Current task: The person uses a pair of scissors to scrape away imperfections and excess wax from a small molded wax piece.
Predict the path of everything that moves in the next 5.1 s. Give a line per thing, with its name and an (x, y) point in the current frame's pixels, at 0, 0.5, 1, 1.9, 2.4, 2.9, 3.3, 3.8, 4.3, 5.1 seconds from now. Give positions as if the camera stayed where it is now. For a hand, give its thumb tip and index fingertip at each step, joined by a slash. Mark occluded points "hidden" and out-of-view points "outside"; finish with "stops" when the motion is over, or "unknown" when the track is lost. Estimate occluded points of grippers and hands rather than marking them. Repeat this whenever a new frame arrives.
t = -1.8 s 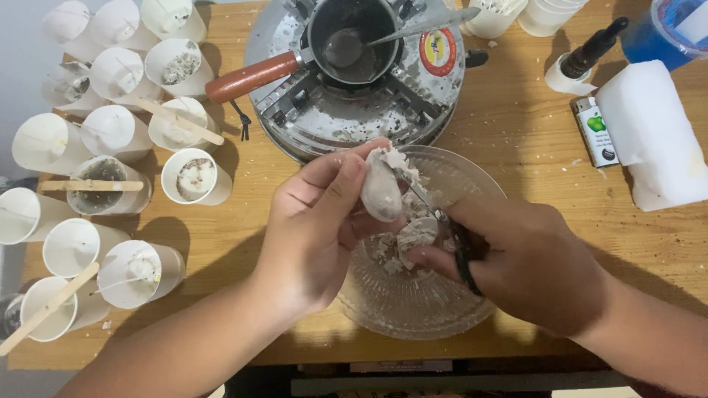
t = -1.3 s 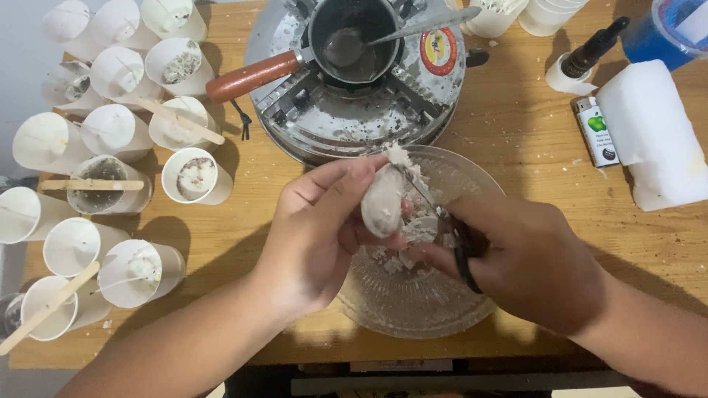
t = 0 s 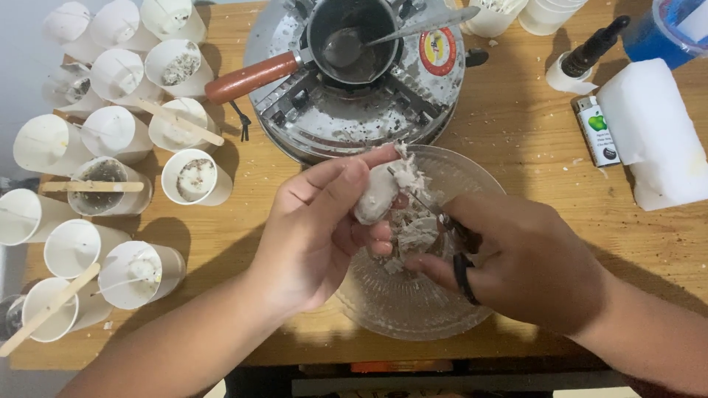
small grayish-white wax piece: (377, 193) (373, 177) (377, 182) (353, 165) (345, 163) (361, 169) (353, 171) (360, 178) stops
left hand: (358, 169)/(392, 155) (367, 186)/(386, 133) (384, 199)/(402, 143) (345, 179)/(378, 124) (346, 175)/(372, 130) (363, 189)/(351, 138) (362, 195)/(330, 161) (374, 204)/(339, 170) (377, 205)/(346, 163) (377, 197)/(350, 160)
right hand: (416, 270)/(446, 230) (418, 260)/(466, 243) (418, 265)/(448, 228) (425, 254)/(469, 245) (422, 258)/(451, 238) (417, 273)/(443, 234) (422, 261)/(452, 239) (418, 270)/(442, 233) (419, 279)/(457, 245) (417, 277)/(452, 243)

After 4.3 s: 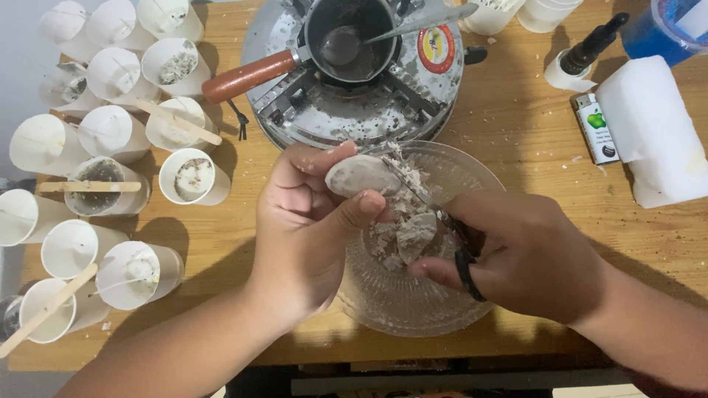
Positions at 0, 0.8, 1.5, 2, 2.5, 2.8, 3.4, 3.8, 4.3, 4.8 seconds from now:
small grayish-white wax piece: (362, 176) (358, 174) (368, 171) (371, 174) (378, 185) (376, 186) (375, 195) (376, 203) stops
black-handled scissors: (441, 216) (441, 223) (440, 218) (440, 223) (443, 221) (444, 227) stops
left hand: (375, 204)/(344, 162) (376, 197)/(349, 159) (366, 184)/(368, 138) (353, 173)/(379, 138) (358, 172)/(395, 153) (359, 171)/(394, 152) (358, 174)/(401, 152) (365, 182)/(414, 165) (366, 190)/(407, 197) (358, 196)/(420, 169)
right hand: (418, 278)/(457, 244) (417, 277)/(451, 242) (419, 277)/(438, 229) (414, 276)/(433, 227) (416, 277)/(437, 228) (413, 276)/(446, 237) (416, 279)/(450, 242) (414, 282)/(443, 240) (415, 280)/(423, 223) (413, 281)/(442, 239)

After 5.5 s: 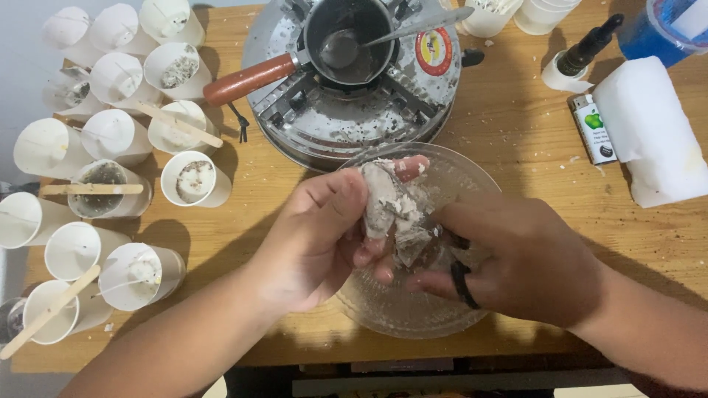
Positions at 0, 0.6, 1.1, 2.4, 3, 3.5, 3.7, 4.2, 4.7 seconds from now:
left hand: (359, 183)/(420, 168) (364, 183)/(416, 181) (362, 190)/(410, 183) (356, 185)/(404, 170) (347, 181)/(394, 166) (357, 183)/(395, 168) (361, 186)/(402, 175) (370, 191)/(399, 177) (354, 192)/(396, 178)
right hand: (412, 287)/(447, 245) (407, 282)/(454, 247) (411, 278)/(460, 252) (425, 257)/(434, 234) (420, 263)/(439, 237) (415, 265)/(450, 248) (412, 283)/(453, 253) (418, 266)/(426, 230) (412, 272)/(427, 229)

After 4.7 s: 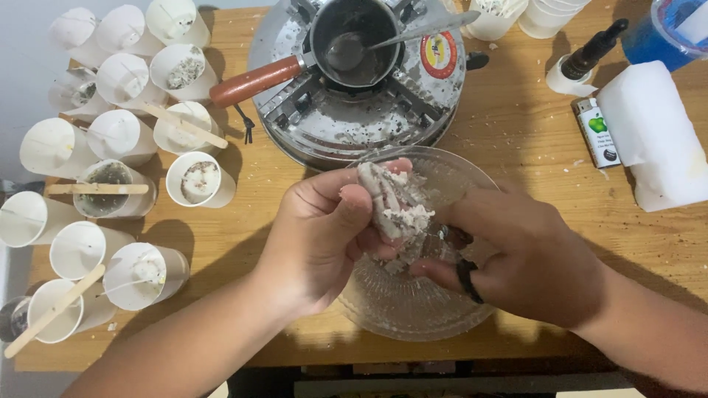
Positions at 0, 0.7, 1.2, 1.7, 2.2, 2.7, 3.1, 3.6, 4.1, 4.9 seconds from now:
small grayish-white wax piece: (384, 200) (401, 211) (399, 219) (400, 215) (400, 212) (400, 211) (399, 207) stops
left hand: (360, 194)/(401, 181) (379, 190)/(424, 186) (388, 197)/(426, 181) (388, 193)/(425, 178) (382, 187)/(422, 173) (384, 188)/(418, 171) (377, 182)/(410, 172) (379, 186)/(399, 187) (381, 190)/(409, 182) (375, 182)/(384, 202)
right hand: (416, 274)/(431, 232) (418, 251)/(448, 238) (413, 263)/(438, 235) (409, 265)/(431, 228) (408, 275)/(427, 228) (412, 273)/(442, 239) (424, 261)/(456, 236) (422, 259)/(460, 242) (417, 263)/(465, 253) (420, 272)/(449, 246)

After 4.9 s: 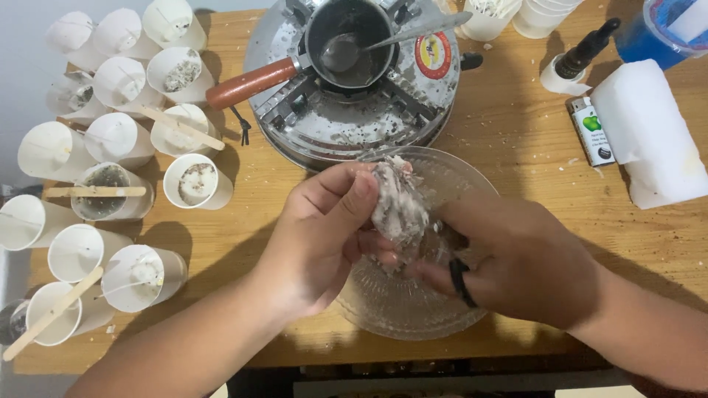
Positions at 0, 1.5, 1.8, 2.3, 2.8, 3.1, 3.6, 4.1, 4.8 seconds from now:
small grayish-white wax piece: (394, 203) (381, 196) (376, 186) (377, 188) (375, 187) (371, 183) (371, 196) (371, 195) (378, 201)
black-handled scissors: (439, 228) (435, 236) (438, 232) (444, 218) (442, 227) (444, 216) (441, 214) (440, 213) (444, 217)
left hand: (370, 181)/(380, 201) (356, 171)/(353, 192) (350, 165)/(359, 176) (355, 175)/(341, 188) (357, 175)/(341, 186) (369, 197)/(329, 188) (391, 220)/(338, 215) (392, 220)/(347, 206) (394, 229)/(346, 213)
right hand: (417, 271)/(446, 244) (412, 274)/(444, 244) (413, 276)/(457, 251) (418, 274)/(468, 246) (423, 295)/(457, 247) (421, 285)/(450, 243) (417, 271)/(458, 244) (415, 268)/(464, 246) (415, 260)/(460, 249)

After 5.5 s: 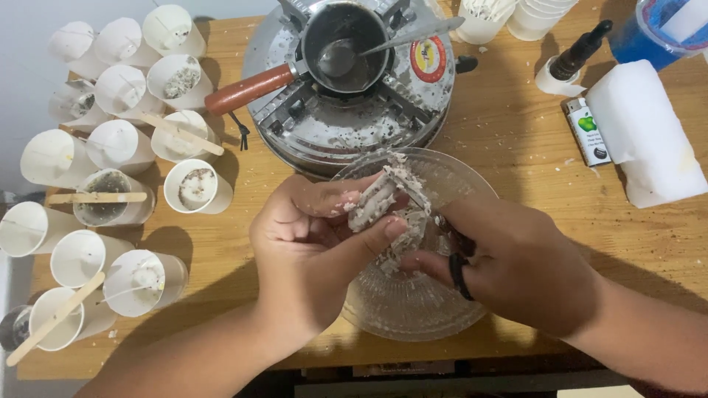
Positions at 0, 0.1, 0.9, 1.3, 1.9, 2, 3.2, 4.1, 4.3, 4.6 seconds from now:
small grayish-white wax piece: (373, 202) (372, 200) (363, 188) (373, 191) (383, 197) (381, 196) (375, 195) (385, 207) (385, 206) (383, 200)
left hand: (396, 232)/(354, 217) (396, 230)/(353, 215) (366, 204)/(324, 200) (361, 196)/(337, 195) (362, 189)/(365, 187) (360, 187)/(366, 185) (352, 180)/(381, 146) (388, 239)/(373, 205) (386, 238)/(369, 205) (384, 230)/(371, 198)
right hand: (408, 270)/(449, 244) (413, 268)/(450, 243) (414, 285)/(438, 235) (418, 280)/(458, 255) (425, 305)/(455, 256) (425, 306)/(460, 258) (411, 270)/(442, 241) (402, 266)/(436, 250) (406, 260)/(447, 246) (407, 282)/(426, 234)

